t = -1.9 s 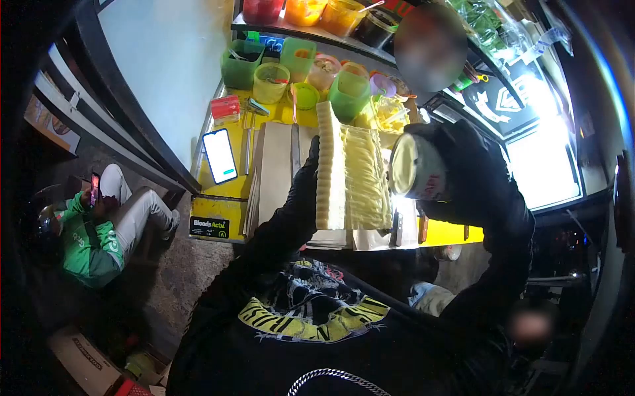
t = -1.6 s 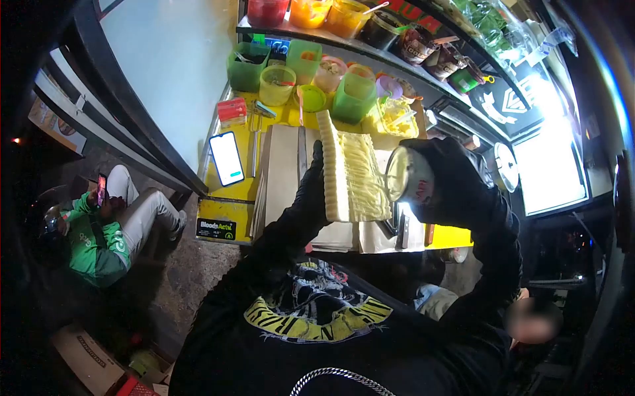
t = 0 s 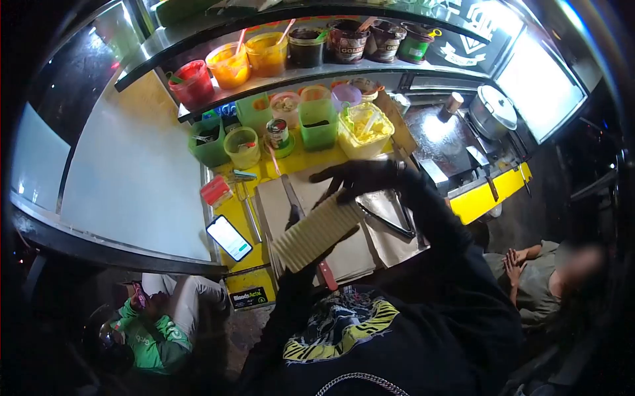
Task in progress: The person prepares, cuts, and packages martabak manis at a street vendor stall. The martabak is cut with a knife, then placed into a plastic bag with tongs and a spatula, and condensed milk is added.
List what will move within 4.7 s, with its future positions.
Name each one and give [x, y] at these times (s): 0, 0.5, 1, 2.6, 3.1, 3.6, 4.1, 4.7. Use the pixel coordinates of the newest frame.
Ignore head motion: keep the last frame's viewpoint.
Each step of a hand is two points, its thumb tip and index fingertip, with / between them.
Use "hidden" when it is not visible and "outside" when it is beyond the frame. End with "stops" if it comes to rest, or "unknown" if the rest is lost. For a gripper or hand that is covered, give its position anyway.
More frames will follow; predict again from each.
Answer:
pale yellow ridged bread loaf: [316, 233] [301, 239] [315, 227] [321, 198] [319, 190] [307, 200] [391, 247] [430, 282]
plastic butter spreader: [370, 123] [372, 120] [374, 117] [345, 198] [342, 199] [344, 213] hidden hidden
left hand: [321, 224]/[318, 207] [285, 232]/[312, 218] [313, 226]/[321, 214] [321, 191]/[328, 177] [298, 182]/[317, 169] [298, 194]/[309, 176] [415, 236]/[414, 212] [429, 211]/[440, 200]
right hand: [340, 187]/[321, 164] [365, 100]/[364, 96] [389, 117]/[391, 121] [372, 217]/[371, 204] [362, 234]/[354, 216] [390, 221]/[377, 211] [351, 117]/[354, 118] [465, 260]/[465, 252]

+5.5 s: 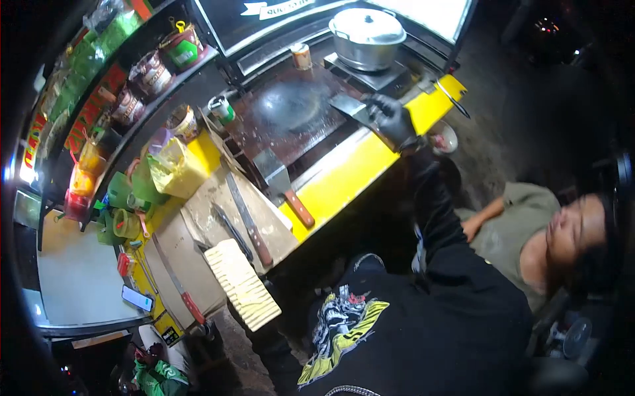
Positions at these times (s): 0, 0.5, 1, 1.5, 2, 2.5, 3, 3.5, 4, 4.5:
pale yellow ridged bread loaf: [242, 284] [241, 187] [265, 102] [255, 68] [317, 22] [351, 41] stops
round metal pot lid: [367, 26] [364, 26] [396, 15] [402, 75] [417, 102] stops
slotted metal spatula: [443, 91] [443, 91] [443, 91] [443, 91] [443, 91] [443, 91] [445, 91] [461, 73] [429, 59] [395, 47]
left hand: [210, 281]/[206, 271] [245, 145]/[260, 139] [274, 55]/[284, 52] [243, 40]/[249, 36] [332, 0]/[328, 0] [368, 10]/[361, 5] outside [312, 49]/[317, 32] [326, 47]/[329, 20] [320, 55]/[320, 31]
right hand: [371, 108]/[365, 98] [365, 16]/[369, 13] outside [416, 69]/[415, 60] [422, 99]/[417, 95] [431, 98]/[428, 94] [463, 93]/[464, 87] [467, 88]/[470, 84] [396, 12]/[397, 13] [404, 27]/[406, 24]

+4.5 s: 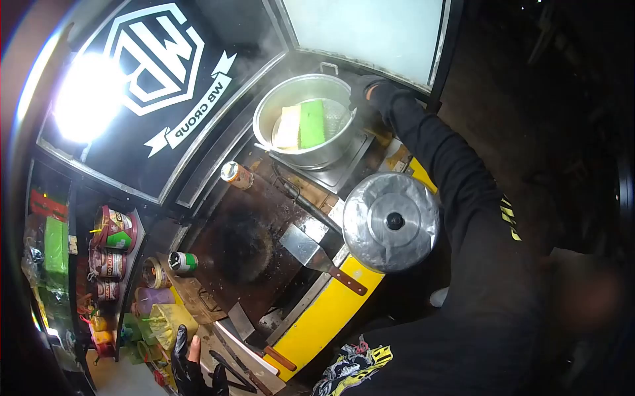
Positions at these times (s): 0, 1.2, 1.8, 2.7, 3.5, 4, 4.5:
green ridged bread loaf: [313, 123] [303, 108] [209, 237] [193, 391] [194, 386] [197, 388] [197, 394]
slotted metal spatula: [349, 117] [343, 100] [286, 168] [219, 366] [225, 359] [230, 369] [227, 374]
long knife with reddish wooden handle: outside outside outside outside [237, 366] stops
left hand: [217, 362]/[198, 337] [239, 369]/[225, 337] outside outside outside outside outside
right hand: [349, 102]/[353, 90] [363, 89]/[365, 90] [263, 241]/[258, 232] outside outside/[206, 395] outside outside

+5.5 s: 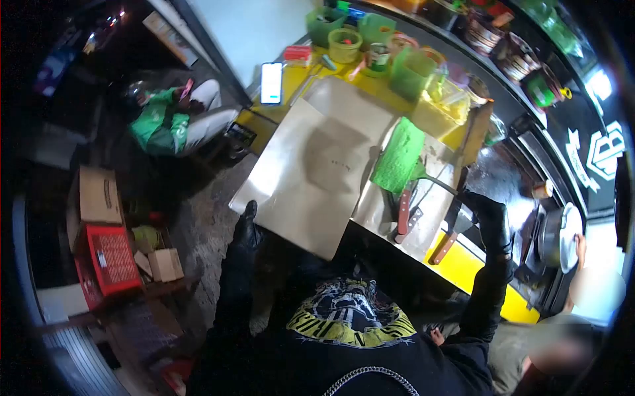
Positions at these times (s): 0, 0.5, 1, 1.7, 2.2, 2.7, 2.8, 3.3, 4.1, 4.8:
green ridged bread loaf: [398, 155] [378, 172] [400, 181] [395, 107] [362, 97] [346, 117] stops
slotted metal spatula: [439, 182] [410, 210] [431, 232] [432, 122] [405, 119] [377, 118] [373, 131] [360, 143] [391, 146] [371, 139]
brown wrapping paper sheet: [303, 178] [278, 273] [231, 221] [322, 137] [329, 143] [340, 146] [337, 145] [330, 140] stops
left hand: [250, 205]/[260, 198] [245, 269]/[242, 267] [159, 197]/[154, 176] [271, 143]/[280, 143] [282, 149]/[288, 152] [276, 152]/[279, 149] [282, 140]/[282, 133] [287, 133]/[287, 113] [287, 132]/[288, 117] [287, 127]/[288, 112]
right hand: [474, 206]/[464, 197] [448, 231]/[438, 224] [468, 262]/[459, 251] [471, 137]/[460, 133] [369, 103]/[367, 96] [386, 145]/[389, 135] [382, 159]/[385, 152] [334, 182]/[347, 171] [366, 193]/[384, 181] [351, 194]/[368, 173]

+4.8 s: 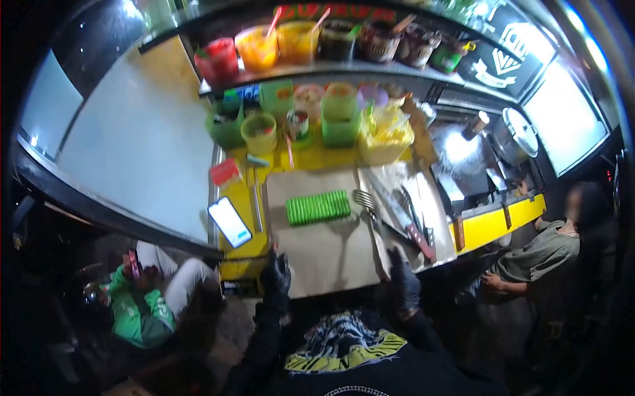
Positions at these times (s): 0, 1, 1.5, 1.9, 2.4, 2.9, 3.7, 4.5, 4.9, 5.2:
green and white milk can: [426, 115] [426, 115] [426, 115] [426, 115] [426, 115] [426, 115] [426, 115] [430, 125] [328, 189] [296, 199]
slotted metal spatula: [375, 220] [408, 97] hidden hidden hidden [478, 214] hidden [479, 230] stops
left hand: [285, 257]/[275, 244] [311, 279]/[307, 268] [329, 284]/[340, 271] unknown
right hand: [396, 272]/[398, 249] [472, 122]/[466, 115] outside unknown

